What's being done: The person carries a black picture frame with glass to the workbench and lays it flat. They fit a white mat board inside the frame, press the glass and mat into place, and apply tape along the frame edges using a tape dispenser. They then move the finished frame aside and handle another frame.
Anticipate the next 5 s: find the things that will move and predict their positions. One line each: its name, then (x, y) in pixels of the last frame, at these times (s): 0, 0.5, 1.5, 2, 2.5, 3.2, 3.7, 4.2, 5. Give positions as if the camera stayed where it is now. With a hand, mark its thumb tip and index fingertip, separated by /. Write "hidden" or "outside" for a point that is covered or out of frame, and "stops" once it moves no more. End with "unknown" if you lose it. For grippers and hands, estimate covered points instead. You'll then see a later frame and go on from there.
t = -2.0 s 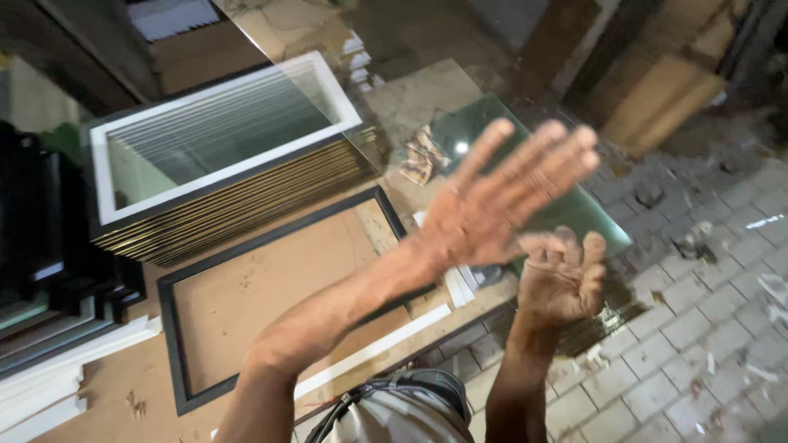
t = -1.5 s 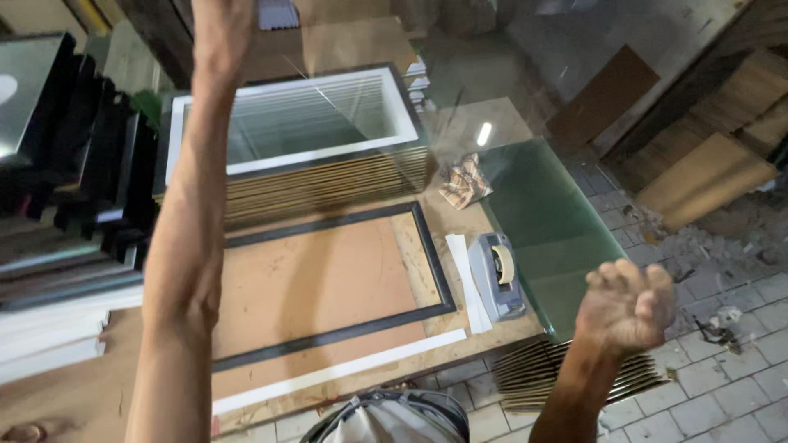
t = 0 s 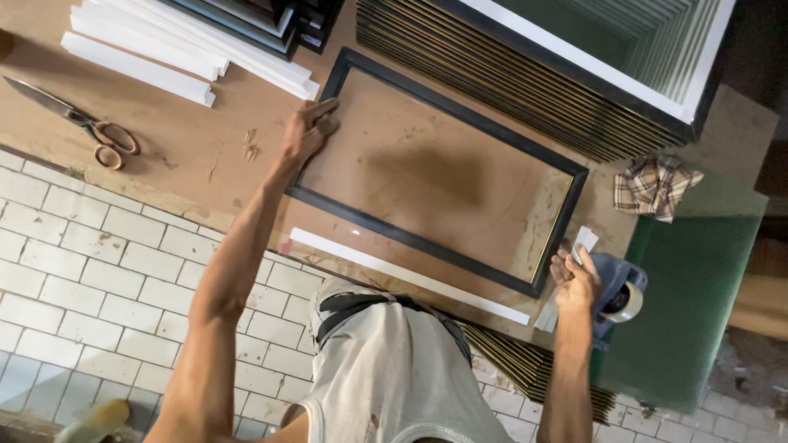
clear glass pane: (433, 187) (434, 188) (465, 171) (441, 180) (427, 177) (430, 174) stops
left hand: (337, 119)/(337, 97) (352, 120)/(332, 87) (347, 166)/(322, 124) (344, 173)/(316, 126) (327, 174)/(301, 134) (279, 182)/(278, 159) (284, 184)/(284, 164) (278, 169)/(265, 151) (320, 169)/(305, 142)
right hand: (569, 251)/(580, 236) (554, 232)/(566, 216) (550, 202)/(563, 186) (547, 220)/(564, 206) (531, 242)/(553, 228) (529, 288)/(539, 266) (528, 283)/(533, 267) (535, 278)/(552, 267) (569, 179)/(565, 181)

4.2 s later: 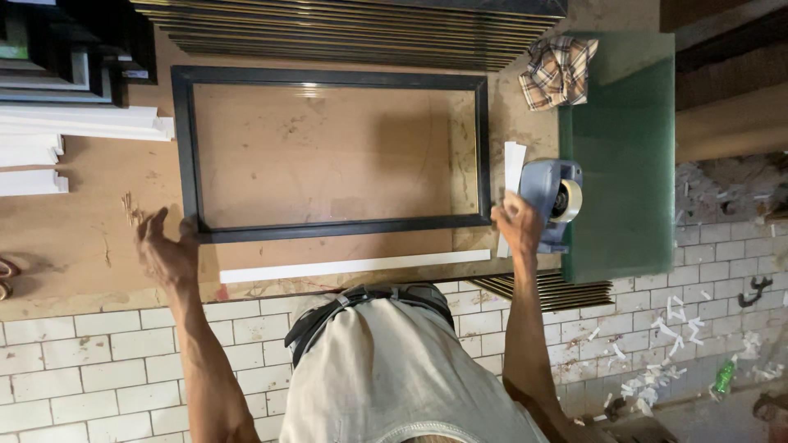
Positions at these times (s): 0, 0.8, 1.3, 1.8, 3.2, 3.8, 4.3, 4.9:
left hand: (188, 215)/(166, 204) (228, 198)/(199, 179) (232, 197)/(198, 175) (246, 199)/(201, 168) (240, 214)/(208, 191) (212, 181)/(176, 163) (218, 177)/(187, 160) (188, 185)/(171, 156)
right hand: (489, 207)/(502, 189) (479, 97)/(478, 100) (456, 131)/(473, 90) (440, 184)/(460, 145) (387, 167)/(415, 137) (416, 196)/(456, 166) (343, 119)/(379, 82) (244, 256)/(240, 227)

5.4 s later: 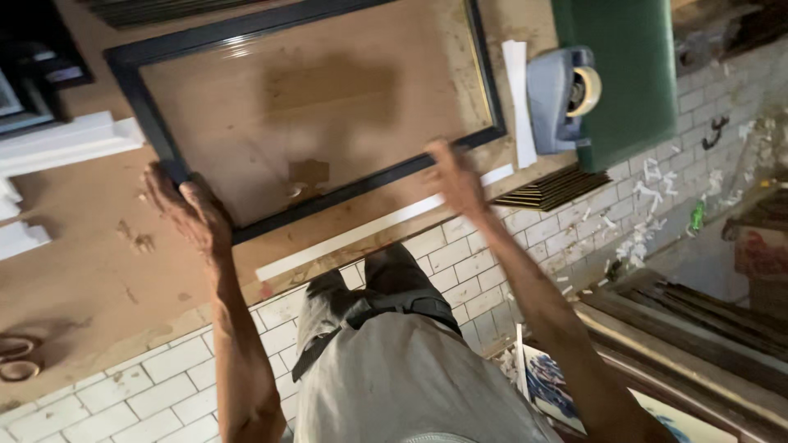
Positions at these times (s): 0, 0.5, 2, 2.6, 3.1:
left hand: (186, 180)/(148, 163) (280, 295)/(278, 286) (134, 140)/(108, 121) (234, 208)/(238, 204) (317, 259)/(314, 244)
right hand: (431, 172)/(427, 155) (474, 266)/(482, 254) (345, 237)/(336, 224) (387, 220)/(380, 200) (392, 226)/(383, 215)

